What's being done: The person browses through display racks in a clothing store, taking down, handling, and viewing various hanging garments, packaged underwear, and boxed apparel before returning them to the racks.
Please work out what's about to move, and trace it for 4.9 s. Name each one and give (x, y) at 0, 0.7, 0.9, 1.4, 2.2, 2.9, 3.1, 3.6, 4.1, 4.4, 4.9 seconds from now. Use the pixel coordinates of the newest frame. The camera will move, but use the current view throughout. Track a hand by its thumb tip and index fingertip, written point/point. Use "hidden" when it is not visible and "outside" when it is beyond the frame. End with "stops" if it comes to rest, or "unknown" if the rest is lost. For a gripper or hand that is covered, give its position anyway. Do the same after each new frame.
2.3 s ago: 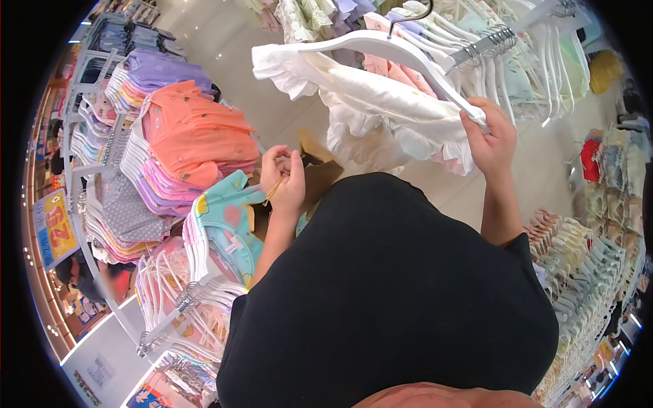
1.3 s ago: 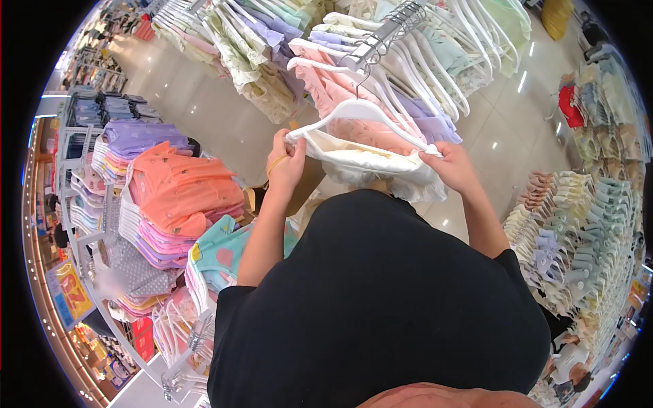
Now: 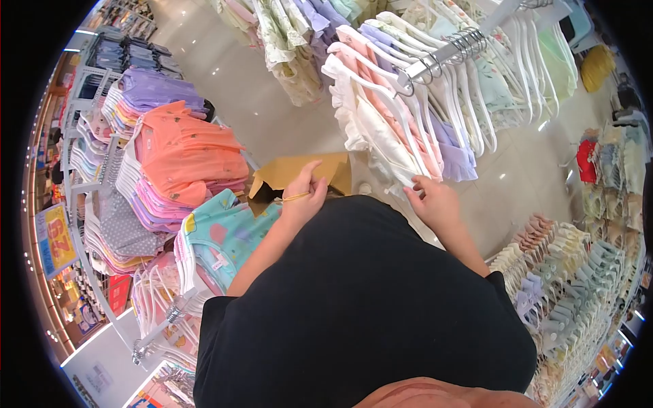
white ruffled garment on hanger: (375, 128) (337, 92) (327, 71) stops
cream floral dress on hanger: (286, 56) (286, 56) (286, 56) (286, 56) (291, 40) (279, 22) (277, 10) outside (282, 111) (297, 38) (311, 53)
brown paper shopping bag: (296, 178) (226, 131) (206, 131) (194, 117) (178, 85) (179, 83) (180, 79) (183, 77) (175, 100) (175, 85) (187, 88)
left hand: (324, 182)/(319, 164) (257, 121)/(258, 109) (235, 114)/(235, 105) (220, 92)/(220, 87) (201, 65)/(203, 62) (204, 61)/(195, 50) (208, 63)/(200, 45) (209, 64)/(195, 51) (205, 70)/(206, 62) (196, 68)/(198, 72) (204, 77)/(208, 80)
right hand: (409, 192)/(415, 184) (308, 128)/(313, 110) (279, 107)/(284, 81) (246, 60)/(265, 31) (257, 17)/(258, 20) outside outside unknown

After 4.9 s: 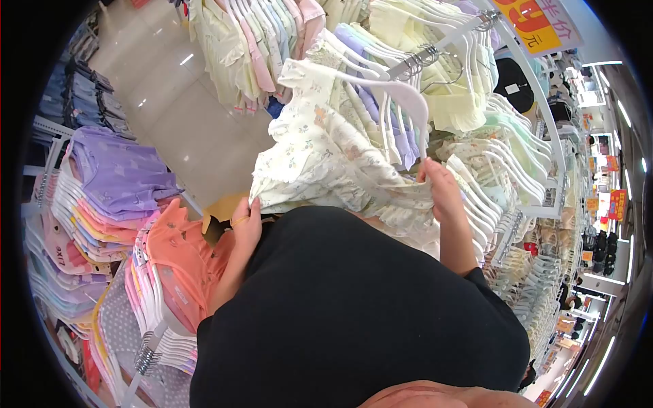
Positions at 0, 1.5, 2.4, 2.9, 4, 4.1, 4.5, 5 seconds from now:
cream floral dress on hanger: (337, 148) (320, 126) stops
pale yellow dress on hanger: (225, 56) (225, 56) (225, 56) (225, 56) (241, 61) (231, 70) (218, 102) (261, 22)
brown paper shopping bag: (225, 212) (215, 208) (181, 142) (165, 76) (142, 62) (138, 60) (117, 84) (137, 75)
left hand: (256, 200)/(258, 202) (245, 194)/(243, 192) (196, 127)/(198, 129) (173, 71)/(174, 70) (156, 46)/(156, 41) (151, 42)/(149, 37) (153, 69)/(155, 56) (147, 53)/(149, 52)
right hand: (428, 161)/(421, 179) (307, 188)/(305, 175) (256, 75)/(260, 69) (228, 45)/(237, 35) (218, 3)/(223, 7) outside outside outside

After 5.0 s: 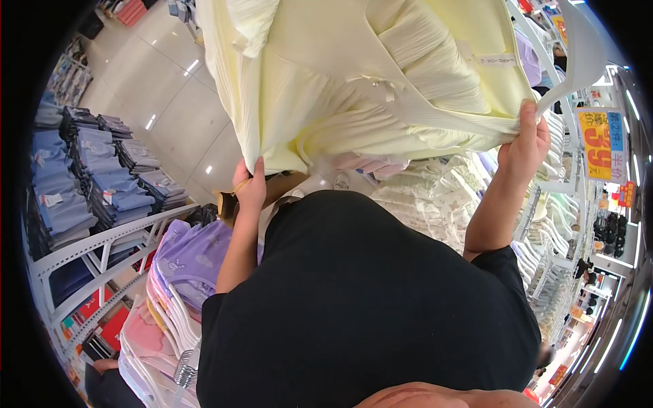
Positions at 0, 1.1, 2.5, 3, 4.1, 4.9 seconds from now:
pale yellow dress on hanger: (367, 87) (341, 140) (350, 133) (343, 122) (286, 48) (286, 48)
brown paper shopping bag: (260, 197) (252, 203) (245, 204) (238, 202) (190, 164) (159, 53)
left hand: (259, 159)/(258, 154) (236, 189)/(235, 190) (240, 196)/(241, 198) (237, 196)/(237, 197) (192, 166)/(198, 182) (151, 55)/(147, 65)
right hand: (528, 105)/(519, 95) (410, 153)/(410, 162) (411, 149)/(413, 158) (404, 133)/(408, 140) (266, 53)/(277, 51) outside

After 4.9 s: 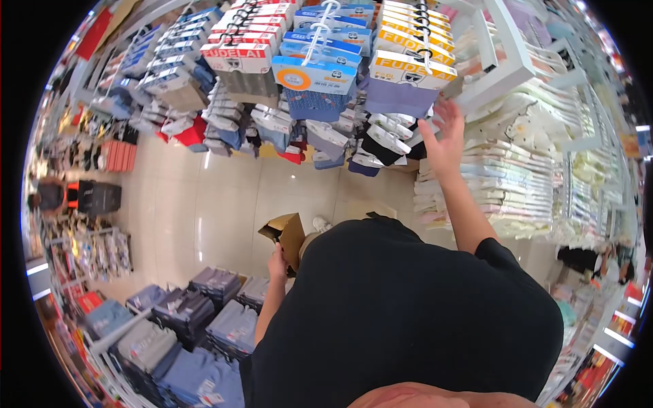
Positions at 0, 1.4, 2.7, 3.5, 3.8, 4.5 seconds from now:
brown paper shopping bag: (286, 235) (243, 205) (305, 179) (273, 186) (274, 183) (228, 202)
purple underwear pack with yellow header: (406, 85) (332, 161) (409, 83) stops
blue patterned underwear pack with blue header: (314, 88) (314, 88) (314, 88) (312, 94) (303, 119) (296, 157)
left hand: (278, 242)/(283, 255) (302, 190)/(301, 171) (287, 199)/(287, 191) (259, 207)/(257, 201) (262, 200)/(247, 183) (286, 179)/(283, 158)
right hand: (422, 122)/(449, 101) (383, 155)/(379, 129) (371, 139)/(389, 102) (319, 107)/(344, 75) (322, 118)/(317, 100) (316, 129)/(306, 110)

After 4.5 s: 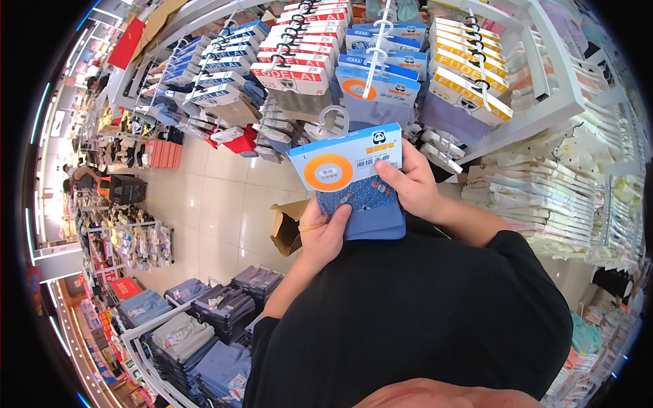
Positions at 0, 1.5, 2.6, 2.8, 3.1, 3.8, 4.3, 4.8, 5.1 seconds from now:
brown paper shopping bag: (289, 226) (376, 204) (319, 242) (325, 234) (390, 207) (387, 208) (381, 204) (371, 215) (365, 217)
blue patterned underwear pack with blue header: (355, 182) (372, 110) stops
black underwear with white card: hidden (438, 162) (388, 201) (410, 199) (469, 195) (437, 164) stops
left hand: (346, 206)/(344, 186) (358, 219)/(355, 198) (378, 209)/(374, 195) (376, 204)/(372, 190) (367, 202)/(363, 189) (378, 215)/(370, 186) (366, 283)/(364, 237) outside outside
right hand: (379, 164)/(368, 142) (451, 174)/(461, 163) (421, 190)/(411, 175) (440, 197)/(439, 177) (481, 189)/(480, 182) (430, 201)/(440, 187) (370, 238)/(388, 234) (365, 242)/(388, 233) (364, 242)/(386, 233)

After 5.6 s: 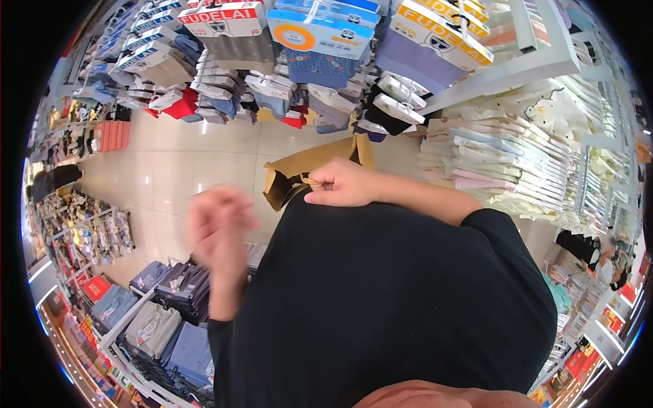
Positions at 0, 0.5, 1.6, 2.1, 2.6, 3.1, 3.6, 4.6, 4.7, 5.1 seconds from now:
brown paper shopping bag: (308, 166) (254, 174) (217, 173) (183, 166) (166, 186) (217, 165) (228, 163) (215, 170) (211, 168) (176, 175)
lavender-grey underwear with white card: (330, 106) (330, 106) (330, 106) (330, 112) (227, 149) (306, 148) (343, 123) hidden hidden hidden
grey underwear pack with red header: (231, 37) (231, 37) (231, 37) (231, 37) (231, 37) (231, 37) (231, 37) (223, 37) (225, 37) (205, 80)
left hand: (224, 203)/(226, 202) (209, 195)/(217, 202) (173, 173)/(181, 169) (146, 198)/(154, 165) (201, 178)/(202, 153) (202, 171)/(202, 161) (209, 165)/(208, 157) (196, 175)/(192, 167) (193, 176)/(187, 168) (166, 179)/(152, 158)
right hand: (310, 201)/(332, 192) (258, 209)/(267, 200) (320, 131)/(336, 110) (339, 119)/(344, 107) (208, 117)/(206, 115) (307, 123)/(304, 112) (342, 106)/(348, 103) (223, 67)/(254, 40) (222, 61)/(248, 44) (218, 49)/(210, 47)

